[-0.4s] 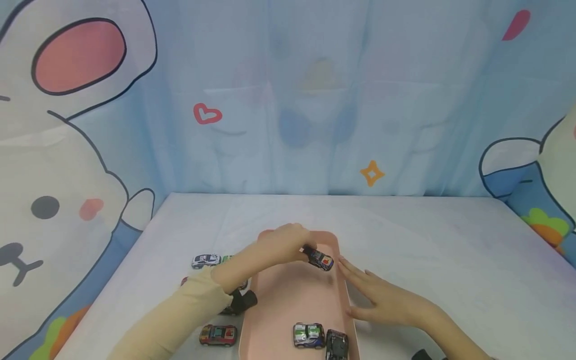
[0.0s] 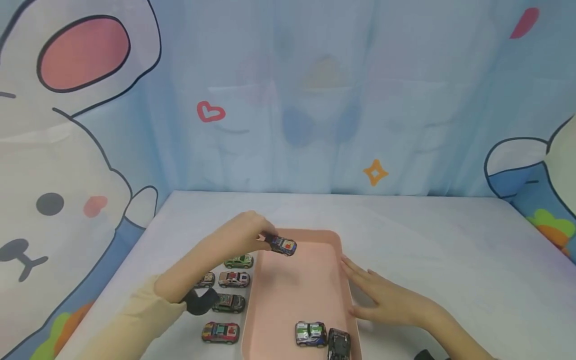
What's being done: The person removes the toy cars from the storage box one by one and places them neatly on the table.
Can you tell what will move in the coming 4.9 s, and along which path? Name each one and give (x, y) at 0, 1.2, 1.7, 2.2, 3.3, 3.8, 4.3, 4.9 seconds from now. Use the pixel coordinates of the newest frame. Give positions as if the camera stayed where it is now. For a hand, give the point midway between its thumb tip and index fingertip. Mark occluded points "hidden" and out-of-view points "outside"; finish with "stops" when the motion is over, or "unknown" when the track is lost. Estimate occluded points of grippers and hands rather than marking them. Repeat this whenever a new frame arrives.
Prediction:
dark blue and orange toy car: (280, 244) (194, 292) (192, 299) stops
green, white and blue toy car: (311, 334) (311, 334) (311, 334) (311, 334) (315, 334) (312, 326) (280, 290) (211, 289)
left hand: (291, 244) (207, 294) (204, 299) (221, 281) (322, 334) (321, 326) (296, 290) (235, 288)

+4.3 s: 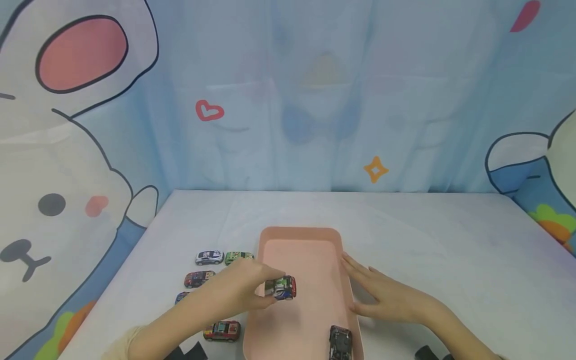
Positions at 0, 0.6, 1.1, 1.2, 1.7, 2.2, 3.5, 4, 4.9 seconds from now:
green, white and blue toy car: (280, 288) (212, 287) (186, 312) (186, 318) (185, 321) (186, 322) stops
left hand: (296, 288) (235, 286) (208, 310) (207, 313) (205, 318) (205, 320) (279, 283) (356, 325) (347, 330)

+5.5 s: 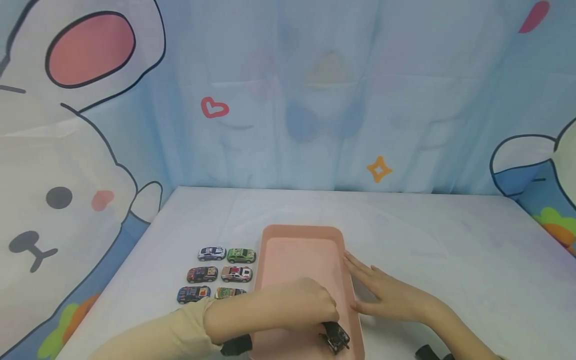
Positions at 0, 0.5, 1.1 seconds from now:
black toy car: (334, 335) (298, 288) hidden
left hand: (338, 323) (307, 282) unknown

